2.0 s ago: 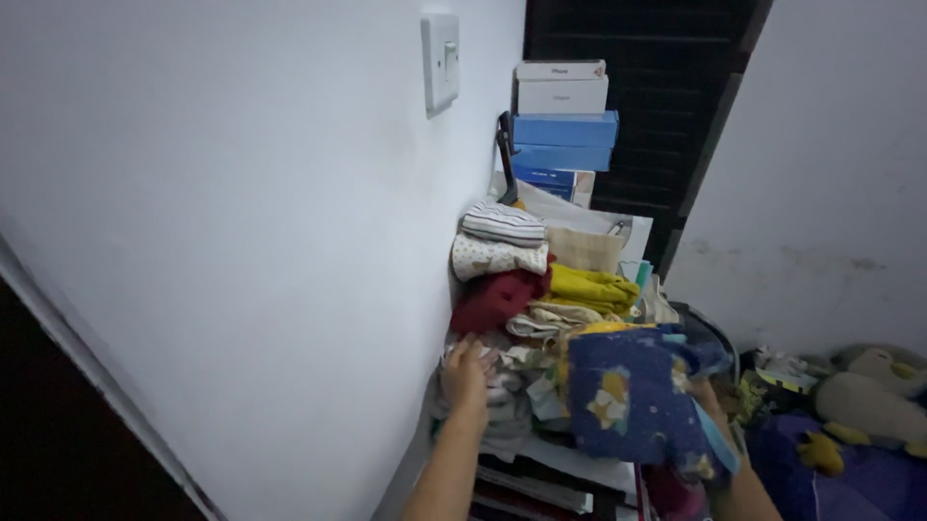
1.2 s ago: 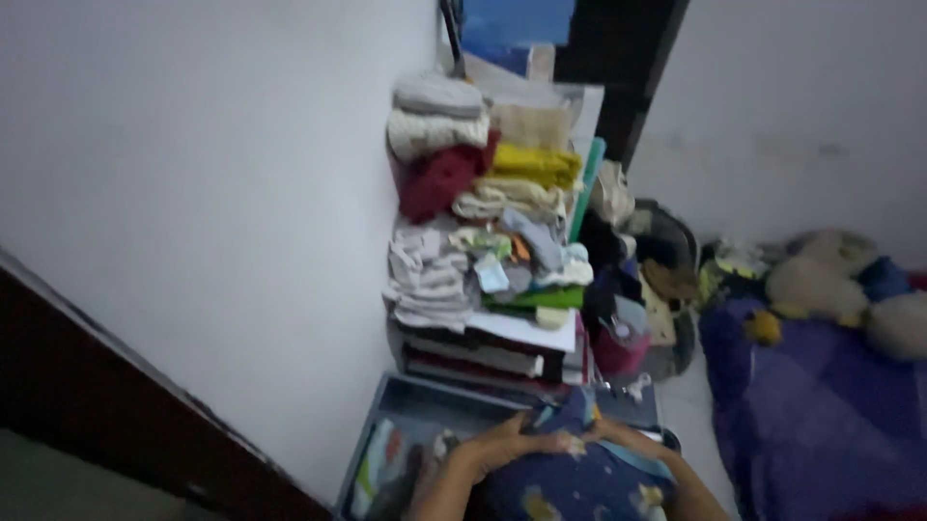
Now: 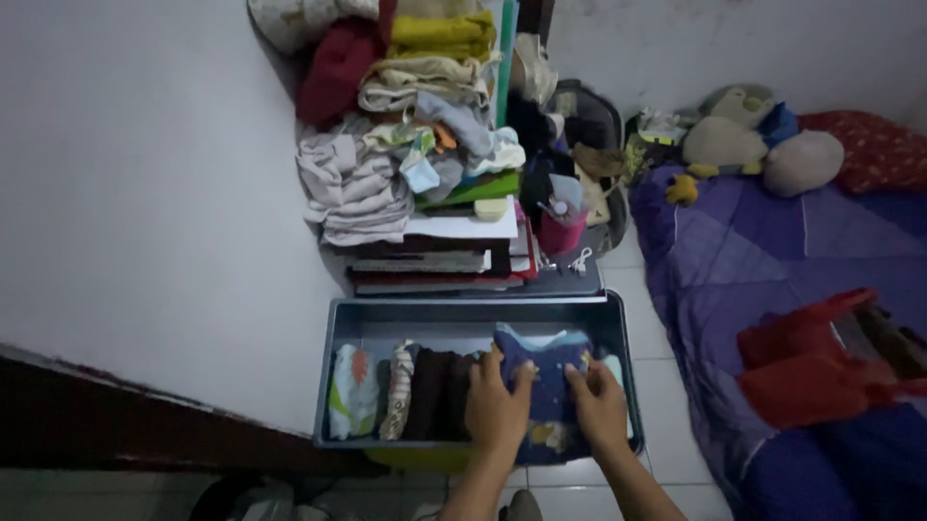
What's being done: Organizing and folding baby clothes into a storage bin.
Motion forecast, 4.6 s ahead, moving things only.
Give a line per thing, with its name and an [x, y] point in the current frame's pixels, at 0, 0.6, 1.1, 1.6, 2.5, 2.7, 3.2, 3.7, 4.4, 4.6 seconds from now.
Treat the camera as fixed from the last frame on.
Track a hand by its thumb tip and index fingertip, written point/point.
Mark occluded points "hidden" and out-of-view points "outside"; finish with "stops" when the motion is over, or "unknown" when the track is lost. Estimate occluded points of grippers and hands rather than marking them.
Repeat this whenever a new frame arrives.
navy star-print baby shirt: [547, 394] [536, 401] [540, 404] [648, 360] [617, 425] [593, 420] [617, 426] [618, 424] [603, 410] [594, 403]
yellow cactus-print baby garment: hidden [591, 373] [591, 372] [531, 403] [526, 398] [519, 393] [536, 403] [536, 405] [529, 413] [522, 421]
left hand: [528, 365]/[499, 352] [500, 379]/[486, 390] [520, 393]/[499, 390] [506, 394]/[490, 401] [508, 387]/[476, 374] [508, 387]/[481, 366] [513, 377]/[492, 345] [548, 391]/[530, 353] [551, 376]/[542, 363] [552, 364]/[550, 353]
right hand: [570, 370]/[572, 371] [567, 373]/[585, 386] [546, 394]/[552, 385] [670, 357]/[662, 353] [649, 416]/[619, 401] [625, 411]/[598, 401] [647, 426]/[622, 401] [652, 428]/[630, 399] [633, 406]/[600, 383] [628, 400]/[600, 378]

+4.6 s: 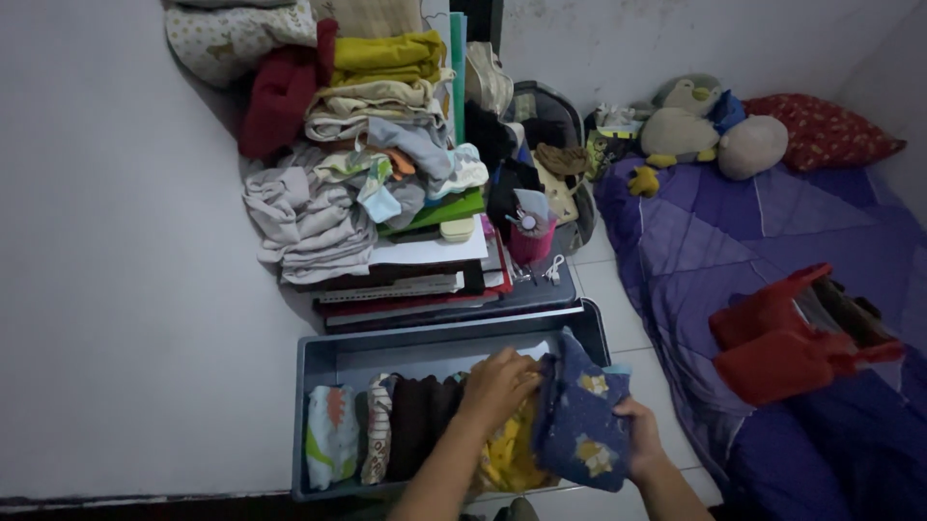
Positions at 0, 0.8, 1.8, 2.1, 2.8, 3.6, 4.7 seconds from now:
navy star-print baby shirt: [584, 415] [578, 413] [609, 396] [609, 396] [609, 396] [604, 393] [523, 413]
yellow cactus-print baby garment: [513, 443] [502, 426] [515, 426] [512, 422] [513, 418] [525, 414] hidden
left hand: [538, 381]/[534, 369] [490, 380]/[479, 369] [477, 377]/[469, 372] [483, 385]/[469, 362] [479, 396]/[471, 399] [510, 394]/[501, 369] [442, 374]/[459, 387]
right hand: [617, 409]/[587, 388] [608, 407]/[585, 394] [532, 397]/[547, 400] [553, 383]/[558, 381] [556, 431]/[556, 422] [619, 378]/[669, 365] [537, 407]/[538, 391]

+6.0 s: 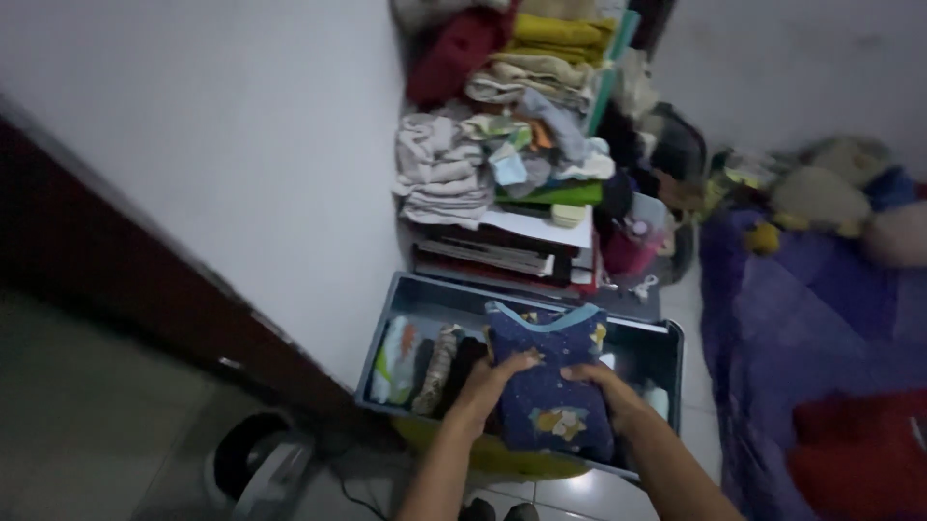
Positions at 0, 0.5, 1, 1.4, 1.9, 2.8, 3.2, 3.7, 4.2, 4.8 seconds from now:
navy star-print baby shirt: [550, 379] [436, 348] [412, 361] [426, 363] [436, 375] [423, 384] [409, 380] [399, 397] [386, 393] [393, 360]
yellow cactus-print baby garment: hidden hidden hidden hidden [467, 386] [446, 396] [427, 391] [397, 397] [396, 382] [396, 382]
left hand: [527, 359]/[529, 353] [392, 361]/[381, 343] [345, 386]/[370, 365] [328, 359]/[352, 360] [390, 369]/[378, 361] [386, 369]/[385, 366] [393, 373]/[391, 376] [376, 343]/[374, 341] [365, 358]/[363, 342] [379, 355]/[363, 339]
right hand: [569, 372]/[557, 365] [440, 335]/[436, 334] [406, 339]/[409, 346] [419, 344]/[425, 353] [412, 357]/[424, 363] [413, 351]/[433, 364] [386, 330]/[400, 353] [422, 396]/[371, 361] [419, 373]/[387, 368] [433, 364]/[430, 329]

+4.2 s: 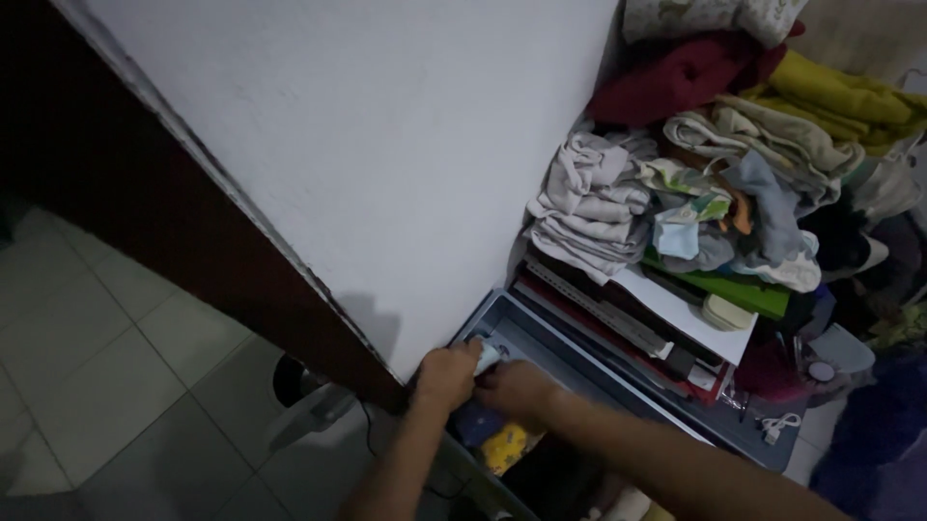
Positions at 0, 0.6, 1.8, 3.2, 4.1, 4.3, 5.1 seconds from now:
navy star-print baby shirt: [478, 420] [498, 390] [500, 367] hidden [506, 379] stops
yellow cactus-print baby garment: [505, 446] [505, 446] [522, 395] [501, 435] [519, 421] [523, 422] [516, 446]
left hand: [466, 367]/[471, 350] [487, 379]/[476, 354] [498, 384]/[506, 352] [522, 398]/[527, 376] [515, 432]/[502, 353] [505, 447]/[508, 352] [519, 426]/[500, 349]
right hand: [519, 416]/[487, 393] [536, 413]/[545, 373] [534, 451]/[523, 436] [539, 408]/[552, 384] [514, 453]/[550, 383] [504, 467]/[542, 383] [558, 384]/[561, 377]

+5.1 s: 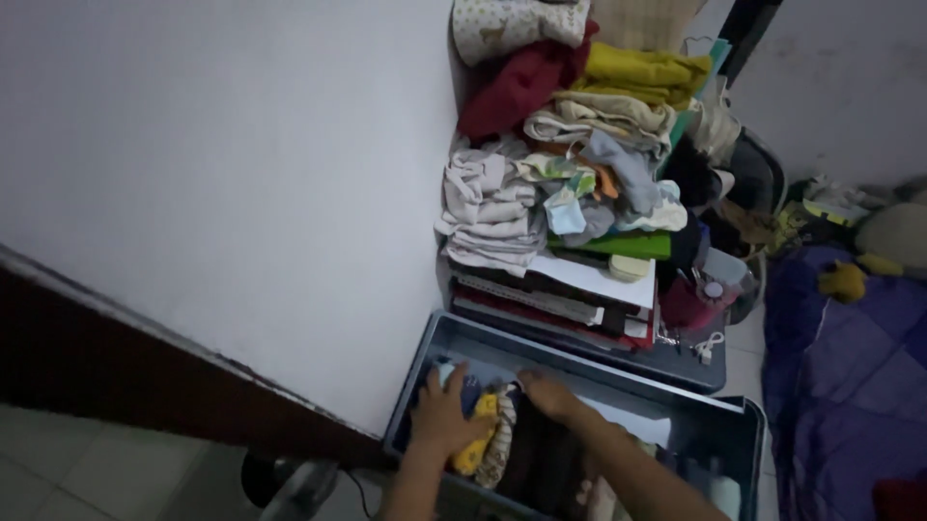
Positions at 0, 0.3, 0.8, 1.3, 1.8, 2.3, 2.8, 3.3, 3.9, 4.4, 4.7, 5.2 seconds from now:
yellow cactus-print baby garment: [477, 434] [476, 424] [496, 416] stops
stack of folded mustard, cream and white spotted clothes: [620, 98] [620, 98] [620, 98] [620, 98] [620, 98] [620, 98] [620, 98] [633, 73] [638, 72] [648, 55] [657, 45] [699, 16]
left hand: [493, 422]/[455, 359] [493, 407]/[459, 366] [490, 375]/[481, 366] [592, 235]/[578, 244] [613, 54]/[645, 8] [575, 47]/[588, 15] [565, 61]/[569, 39] [536, 106]/[534, 127] [532, 60]/[543, 79] [510, 67]/[522, 86] [608, 105]/[570, 101] [610, 140]/[588, 148]
right hand: [520, 372]/[523, 365] [495, 369]/[502, 377] [502, 370]/[502, 386] [587, 271]/[578, 263] [661, 70]/[670, 23] [615, 92]/[623, 31] [598, 101]/[616, 24] [585, 113]/[618, 30] [582, 103]/[606, 11] [617, 74]/[625, 5] [645, 52]/outside outside

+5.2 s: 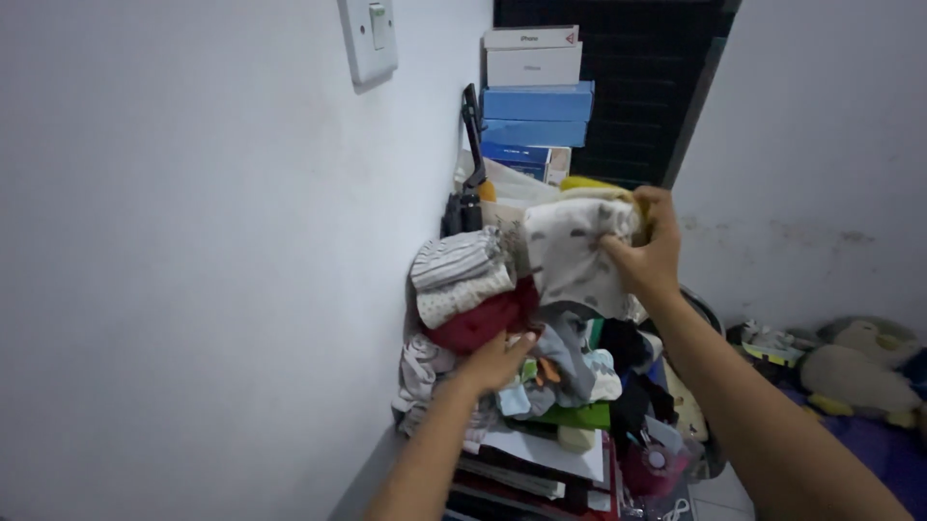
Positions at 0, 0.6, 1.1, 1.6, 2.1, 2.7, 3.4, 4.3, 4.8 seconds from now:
stack of folded mustard, cream and white spotted clothes: [582, 249] [663, 307] [698, 508] outside outside outside outside outside outside
left hand: [532, 337]/[518, 337] [509, 327]/[528, 342] [660, 480]/[647, 445] outside outside outside outside outside outside
right hand: [598, 241]/[627, 199] [718, 291]/[710, 264] [743, 472]/[690, 446] outside outside outside outside outside outside

